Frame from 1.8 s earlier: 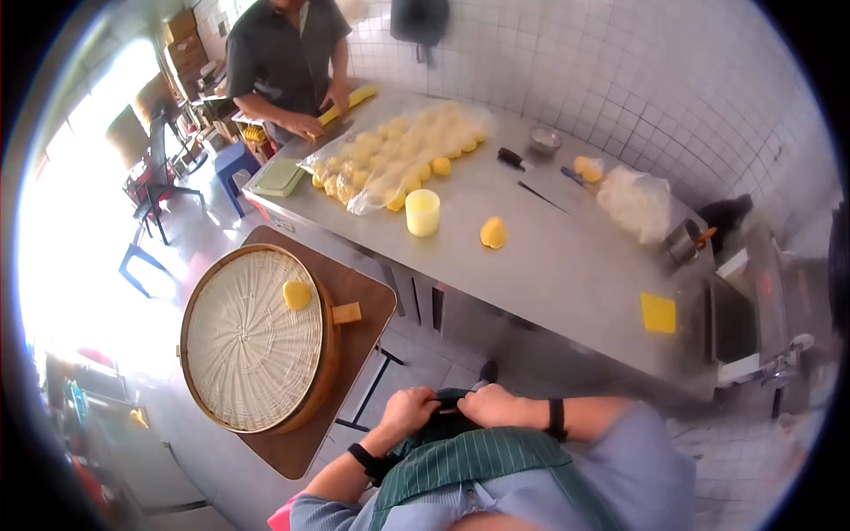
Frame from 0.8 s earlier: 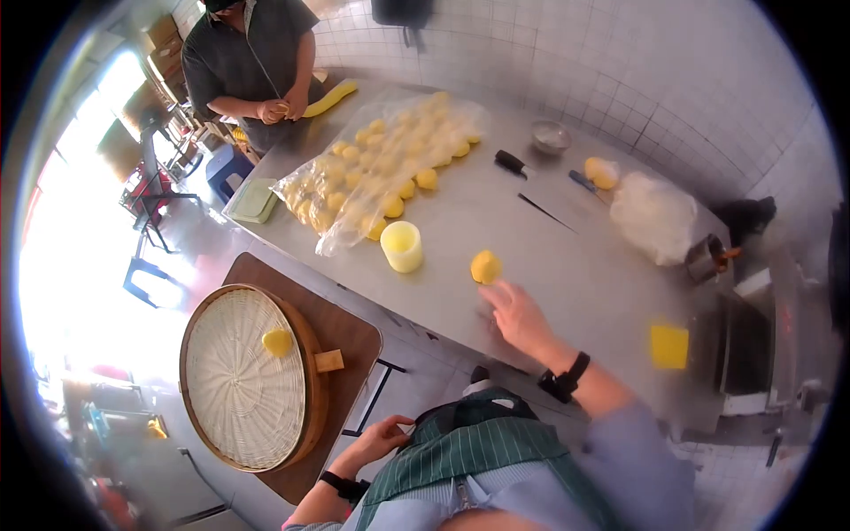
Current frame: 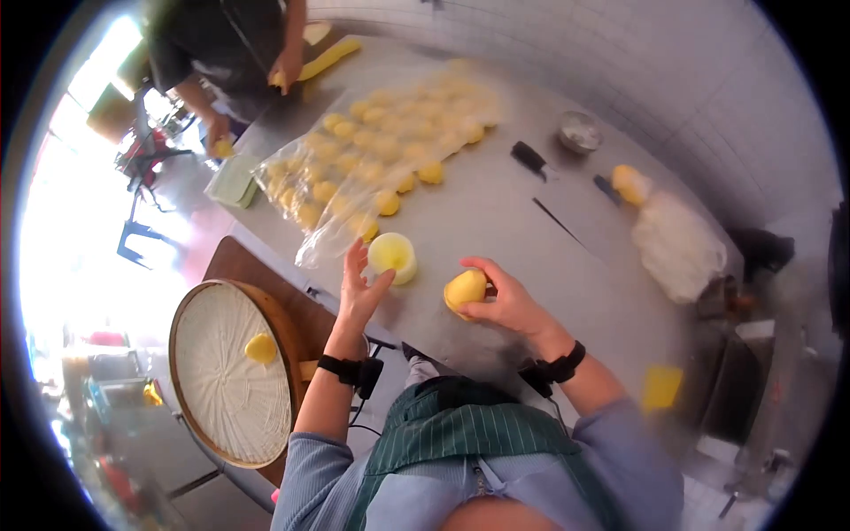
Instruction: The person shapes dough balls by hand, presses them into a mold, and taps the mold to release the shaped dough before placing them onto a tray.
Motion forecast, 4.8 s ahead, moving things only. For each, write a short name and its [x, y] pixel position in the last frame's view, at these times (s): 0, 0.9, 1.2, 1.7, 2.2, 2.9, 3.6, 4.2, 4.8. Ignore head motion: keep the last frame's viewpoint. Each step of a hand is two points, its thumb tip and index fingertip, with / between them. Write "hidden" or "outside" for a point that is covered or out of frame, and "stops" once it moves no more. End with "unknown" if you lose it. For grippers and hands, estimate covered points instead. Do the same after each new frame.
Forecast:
yellow dough piece: [465, 291] [458, 302] [466, 300] [467, 308] [465, 311] [461, 316] [320, 394] [271, 428] [253, 410]
left hand: [393, 269]/[360, 235] [438, 304]/[436, 288] [441, 269]/[443, 253] [432, 286]/[431, 267] [440, 295]/[440, 277] [413, 310]/[417, 296] [286, 380]/[301, 368] [246, 421]/[250, 410] [234, 420]/[242, 409]
right hand: [462, 307]/[463, 262] [479, 264]/[473, 251] [478, 283]/[468, 269] [498, 272]/[480, 262] [450, 290]/[447, 274] [472, 325]/[474, 289] [271, 385]/[263, 380] [240, 405]/[239, 406] [259, 418]/[236, 404]

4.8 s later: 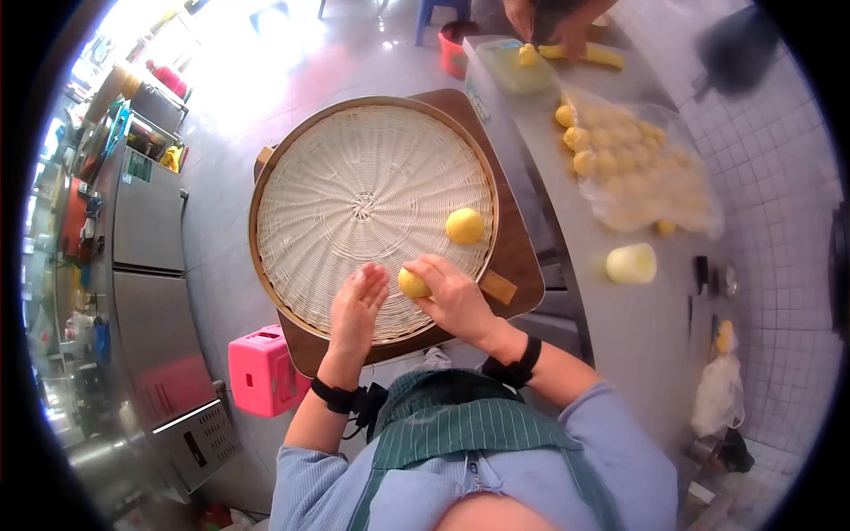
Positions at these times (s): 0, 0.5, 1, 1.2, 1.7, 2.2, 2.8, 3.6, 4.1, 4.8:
pale yellow cup mold: [631, 264] [631, 264] [631, 264] [631, 264] [631, 264] [642, 295] [653, 331] [652, 343] [651, 350] [660, 350]
yellow dough piece: [414, 280] [464, 167] [460, 174] stops
yellow dough piece: [665, 227] [665, 227] [665, 227] [665, 227] [663, 236] [681, 325] [663, 333] hidden hidden [669, 343]
left hand: [358, 270]/[372, 263] [368, 294]/[378, 289] [428, 292]/[438, 288] [512, 291]/[521, 291] [633, 251]/[627, 231] [643, 312]/[646, 302] [652, 326]/[655, 316] [674, 359]/[670, 347] [668, 337]/[665, 333] [664, 347]/[668, 344]
right hand: [417, 295]/[411, 261] [465, 173]/[468, 141] [617, 196]/[618, 189] [671, 240]/[676, 236] [661, 239]/[669, 234] [686, 330]/[685, 314] [666, 344]/[669, 337] [730, 406]/[733, 403] [722, 399]/[723, 396] [732, 408]/[734, 408]

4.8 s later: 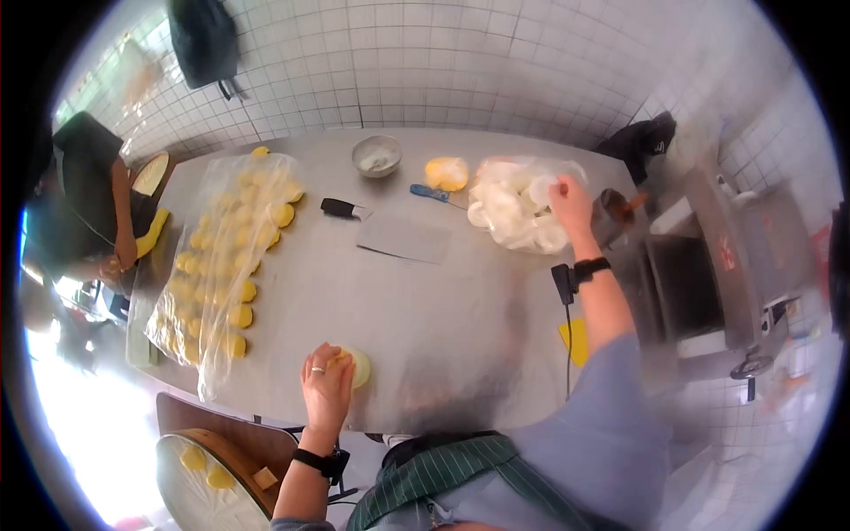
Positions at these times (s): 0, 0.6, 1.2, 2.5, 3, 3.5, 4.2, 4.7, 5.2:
pale yellow cup mold: [351, 368] [341, 368] [336, 371] [349, 383] [338, 384] [338, 374] [343, 412] [271, 365] [270, 361]
yellow dough piece: [341, 358] [343, 365] [332, 367] hidden [339, 381] [340, 371] [356, 348] [362, 350] [361, 353]
left hand: [346, 364]/[346, 356] [325, 361]/[329, 344] [335, 370]/[326, 341] [363, 380]/[335, 347] [354, 386]/[324, 350] [362, 381]/[326, 353] [352, 418]/[320, 391] [289, 372]/[258, 363] [338, 343]/[332, 328]
right hand: [551, 185]/[555, 180] [353, 348]/[355, 337] [343, 352]/[336, 339] [307, 348]/[298, 338] [316, 339]/[312, 328] [297, 340]/[295, 328] [364, 339]/[360, 342] [379, 339]/[378, 331] [355, 333]/[345, 330]

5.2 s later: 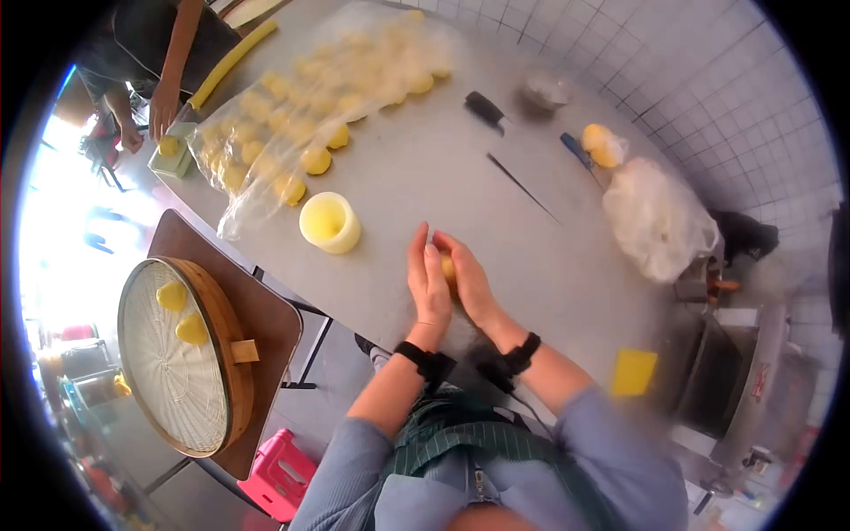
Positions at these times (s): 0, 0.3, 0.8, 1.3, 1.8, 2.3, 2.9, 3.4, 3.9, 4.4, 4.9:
yellow dough piece: [448, 269] [443, 273] [434, 280] [431, 286] [428, 293] [366, 317] [189, 392] [146, 281] stops
left hand: [428, 245]/[424, 224] [426, 253]/[417, 230] [395, 253]/[393, 228] [412, 268]/[406, 245] [389, 266]/[388, 244] [317, 315]/[336, 301] [184, 421]/[194, 405] [198, 439]/[199, 430] [184, 404]/[188, 394] [282, 265]/[289, 258] [319, 228]/[313, 204]
right hand: [456, 245]/[438, 234] [436, 241]/[423, 226] [453, 252]/[436, 237] [426, 252]/[407, 244] [448, 258]/[427, 244] [360, 338]/[351, 301] [191, 401]/[173, 384] [147, 291]/[138, 271] [155, 192]/[166, 175] [340, 145]/[351, 133] [340, 158]/[339, 140]

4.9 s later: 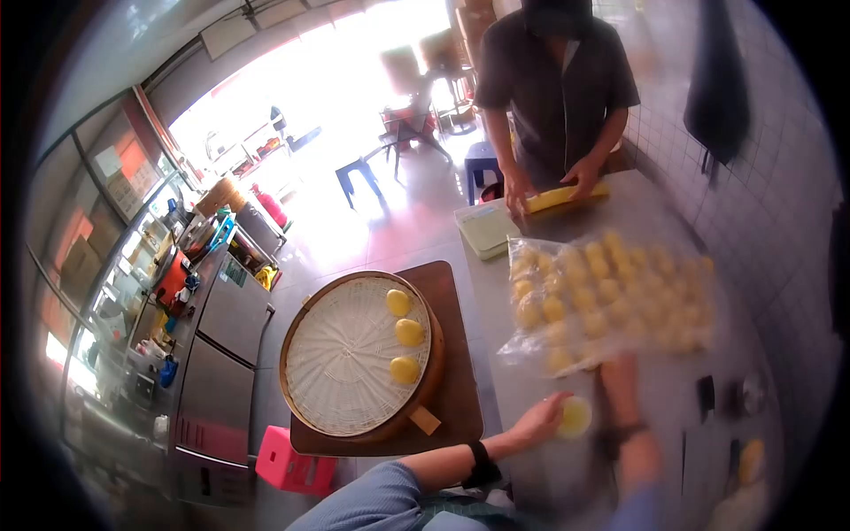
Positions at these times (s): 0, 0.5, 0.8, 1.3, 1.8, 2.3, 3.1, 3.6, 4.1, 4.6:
pale yellow cup mold: [572, 417] [559, 441] [554, 436] [553, 442] [556, 451] [564, 466] [587, 495] [574, 488] [584, 481] [575, 476]
yellow dough piece: hidden [603, 436] [566, 448] [560, 437] [563, 444] [570, 462] hidden hidden [587, 479] [578, 477]
white plastic cone insert: hidden hidden hidden hidden hidden hidden hidden hidden [690, 517] [598, 483]
left hand: [562, 409]/[569, 388] [551, 429]/[559, 410] [545, 441]/[558, 428] [542, 437]/[552, 425] [553, 450]/[563, 444] [564, 465]/[585, 442] [619, 476]/[618, 472] [562, 498]/[583, 478] [589, 485]/[603, 461] [572, 486]/[587, 460]
right hand: [602, 363]/[611, 349] [605, 446]/[615, 417] [564, 463]/[580, 431] [557, 450]/[576, 438] [564, 456]/[570, 446] outside/[702, 527] [749, 509]/[756, 501] [754, 501]/[758, 497] [685, 527]/[690, 525] [589, 498]/[594, 492]

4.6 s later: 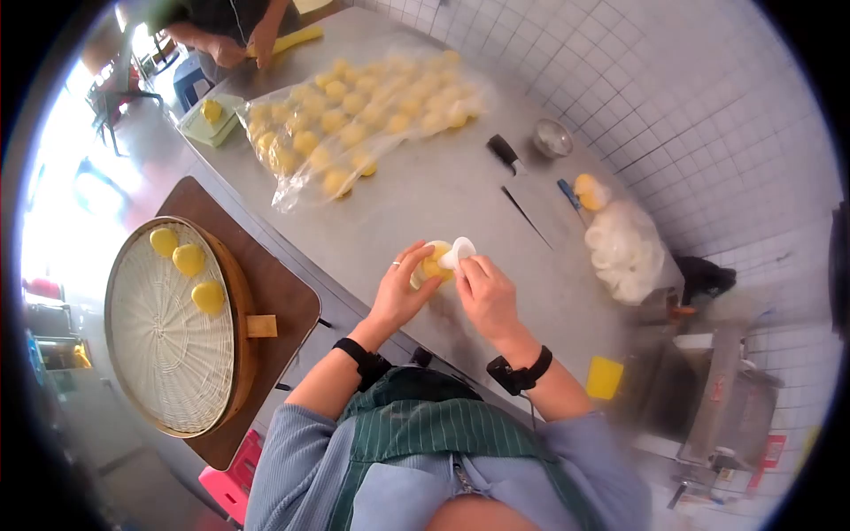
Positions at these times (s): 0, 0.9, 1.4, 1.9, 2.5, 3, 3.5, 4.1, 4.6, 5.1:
pale yellow cup mold: [430, 265] [435, 268] [430, 277] hidden hidden [440, 284] [441, 298] [382, 247] [386, 221] [386, 221]
yellow dough piece: [434, 263] [431, 265] [421, 271] hidden hidden [439, 283] [452, 287] [474, 267] stops
white plastic cone insert: [458, 254] hidden hidden hidden hidden [451, 283] hidden hidden hidden hidden
left hand: [436, 277]/[429, 244] [449, 287]/[430, 235] [449, 283]/[431, 243] [449, 295]/[447, 263] [445, 297]/[441, 258] [452, 306]/[436, 255] [450, 318]/[437, 272] [394, 267]/[366, 227] [432, 276]/[422, 256] [458, 249]/[453, 231]
right hand: [462, 273]/[462, 264] [447, 214]/[448, 205] [423, 229]/[421, 219] [404, 249]/[397, 233] [409, 241]/[404, 228] [437, 215]/[434, 213] [452, 299]/[455, 289] [487, 254]/[468, 256] [496, 245]/[493, 236] [487, 236]/[472, 224]

